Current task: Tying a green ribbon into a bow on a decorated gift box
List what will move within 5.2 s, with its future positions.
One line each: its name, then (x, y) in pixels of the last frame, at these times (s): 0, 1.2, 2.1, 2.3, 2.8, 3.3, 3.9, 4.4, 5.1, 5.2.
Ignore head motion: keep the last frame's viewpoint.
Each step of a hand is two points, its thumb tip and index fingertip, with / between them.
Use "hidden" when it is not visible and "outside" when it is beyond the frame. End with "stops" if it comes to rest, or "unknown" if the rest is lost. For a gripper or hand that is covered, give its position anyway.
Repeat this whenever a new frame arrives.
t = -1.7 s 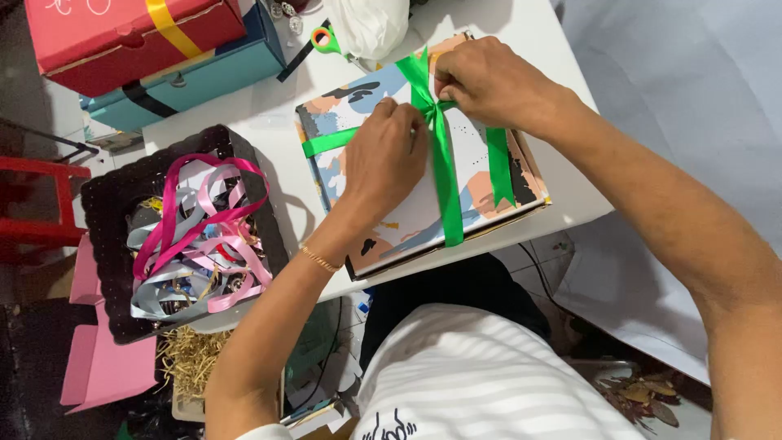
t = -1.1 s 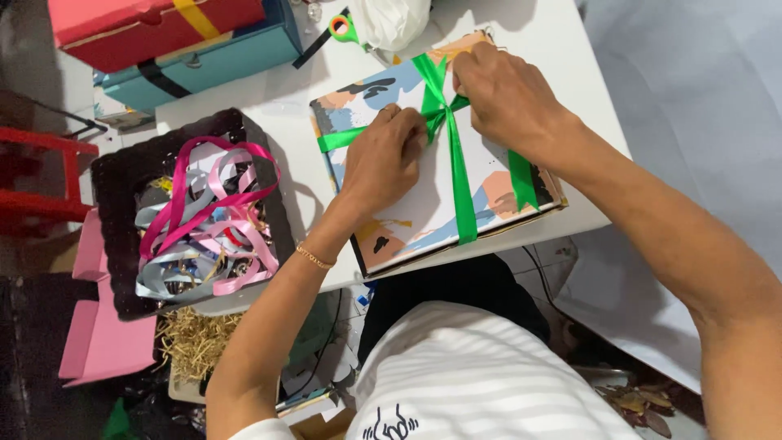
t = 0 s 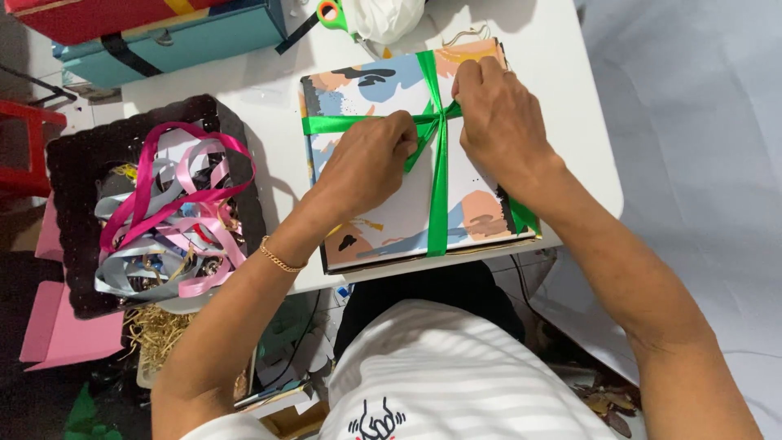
green satin ribbon: (440, 117) (441, 122) (438, 120) (437, 118) (437, 123) (444, 114) (447, 122) (445, 114) (458, 109) (460, 107)
left hand: (389, 144)/(400, 153) (389, 135)/(390, 98) (401, 127)/(392, 125) (393, 135)/(386, 141) (435, 131)/(432, 118) (441, 107)/(449, 104) (446, 115)/(453, 120) (445, 107)/(452, 107) (452, 99)/(441, 97) (452, 97)/(443, 97)
right hand: (487, 106)/(466, 94) (465, 111)/(457, 119) (463, 109)/(447, 117) (456, 117)/(453, 121) (468, 109)/(453, 117) (491, 113)/(469, 121) (485, 107)/(450, 111) (476, 104)/(453, 113) (484, 101)/(498, 118) (489, 97)/(490, 111)

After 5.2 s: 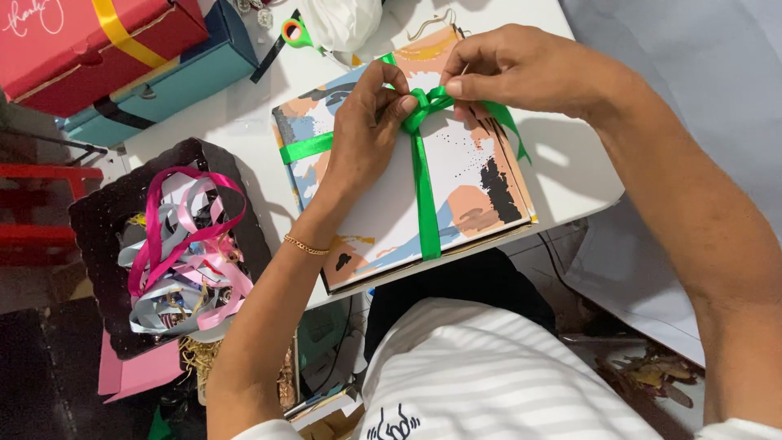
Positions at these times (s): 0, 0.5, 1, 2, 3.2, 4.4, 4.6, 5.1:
left hand: (413, 96)/(403, 98) (410, 99)/(399, 99) (408, 99)/(395, 102) (397, 109)/(400, 101) (407, 128)/(408, 122) (425, 115)/(419, 113) (423, 110)/(417, 104) (420, 111)/(424, 108)
right hand: (447, 90)/(452, 104) (451, 98)/(421, 86) (439, 104)/(431, 93) (425, 91)/(420, 86) (414, 101)/(408, 92) (456, 103)/(462, 91) (475, 144)/(475, 115) (437, 117)/(429, 110)

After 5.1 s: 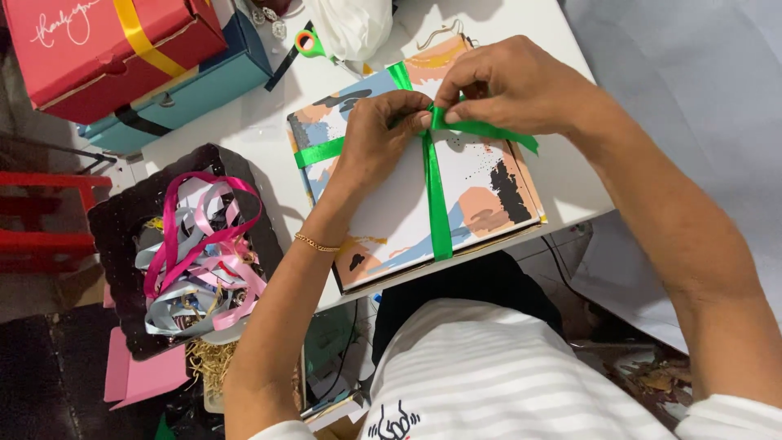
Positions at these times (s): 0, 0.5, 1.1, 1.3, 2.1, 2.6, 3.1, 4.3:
left hand: (433, 115)/(436, 112) (436, 121)/(435, 120) (438, 118)/(438, 111) (439, 119)/(439, 112) (432, 107)/(432, 110) (434, 110)/(439, 105) (430, 118)/(440, 107) (407, 115)/(415, 104)
right hand: (450, 120)/(442, 113) (424, 112)/(425, 104) (441, 111)/(429, 105) (439, 110)/(457, 73) (443, 92)/(443, 91) (432, 128)/(441, 105) (441, 124)/(431, 121) (433, 114)/(430, 104)

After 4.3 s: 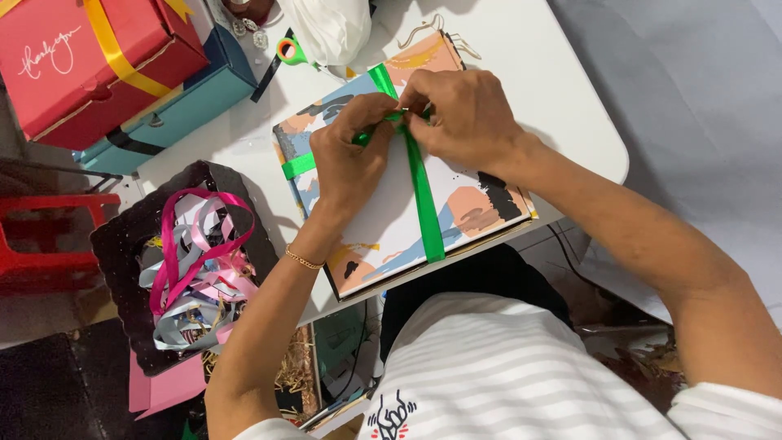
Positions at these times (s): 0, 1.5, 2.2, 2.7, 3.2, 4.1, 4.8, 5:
green satin ribbon: (400, 116) (412, 122) (398, 127) (397, 127) (397, 128) (394, 133) (393, 127) (395, 123)
left hand: (386, 119)/(392, 108) (398, 128)/(407, 132) (365, 163)/(329, 123) (383, 157)/(392, 155) (389, 155)/(390, 152) (391, 123)/(395, 118) (376, 107)/(370, 90) (381, 113)/(385, 116)
right hand: (413, 116)/(410, 106) (430, 89)/(423, 88) (431, 91)/(399, 48) (454, 140)/(447, 144) (394, 119)/(408, 109) (418, 154)/(408, 122) (424, 110)/(405, 111) (408, 126)/(393, 124)

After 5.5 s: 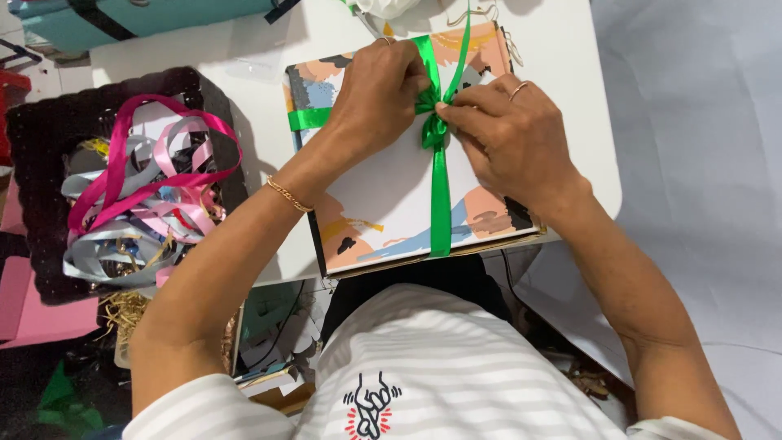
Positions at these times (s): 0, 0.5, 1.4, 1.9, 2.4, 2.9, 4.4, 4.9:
green satin ribbon: (437, 110) (438, 121) (438, 121) (443, 122) (449, 114) (449, 119) (446, 101) (446, 92)
left hand: (404, 81)/(410, 88) (332, 278)/(290, 234) (414, 265)/(396, 232) (414, 253)/(405, 233) (408, 251)/(402, 231) (369, 248)/(350, 222) (358, 247)/(339, 214) (370, 257)/(343, 222)
right hand: (452, 113)/(440, 111) (533, 190)/(553, 140) (455, 256)/(462, 259) (452, 248)/(460, 253) (466, 247)/(473, 252) (459, 241)/(462, 251) (455, 237)/(452, 206) (483, 225)/(505, 187)

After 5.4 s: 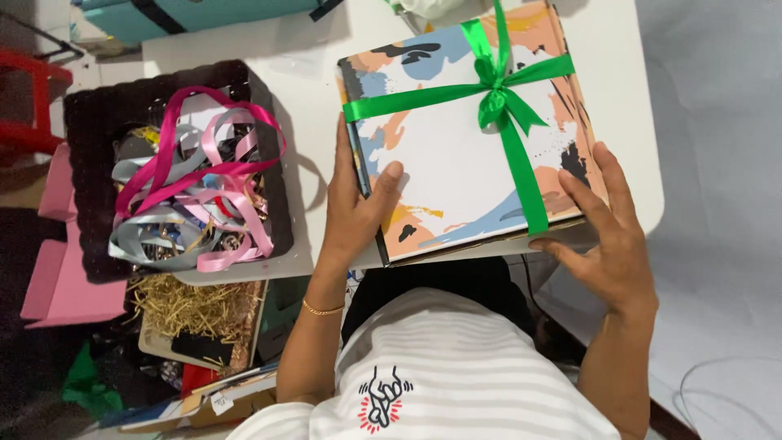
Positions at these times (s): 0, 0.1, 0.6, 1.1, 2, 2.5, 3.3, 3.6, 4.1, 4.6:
patterned gift box: (470, 134) (470, 134) (470, 134) (469, 129) (479, 131) (486, 163) (460, 174) (473, 155) (475, 138) (473, 128)
green satin ribbon: (499, 88) (499, 88) (499, 88) (497, 80) (539, 63) (543, 69) (514, 79) (527, 71) (514, 73) (502, 73)
left hand: (395, 167)/(342, 113) (394, 169)/(351, 117) (400, 173)/(339, 120) (408, 180)/(352, 133) (374, 200)/(344, 139) (366, 160)/(372, 149) (343, 176)/(350, 160) (325, 177)/(342, 141) (347, 176)/(341, 126) (366, 175)/(333, 126)
right hand: (536, 241)/(564, 175) (538, 235)/(568, 170) (652, 110)/(640, 68) (552, 78)/(541, 50) (675, 184)/(654, 154) (666, 174)/(619, 159) (628, 175)/(588, 146) (644, 175)/(619, 148) (622, 181)/(609, 150) (601, 182)/(594, 150)

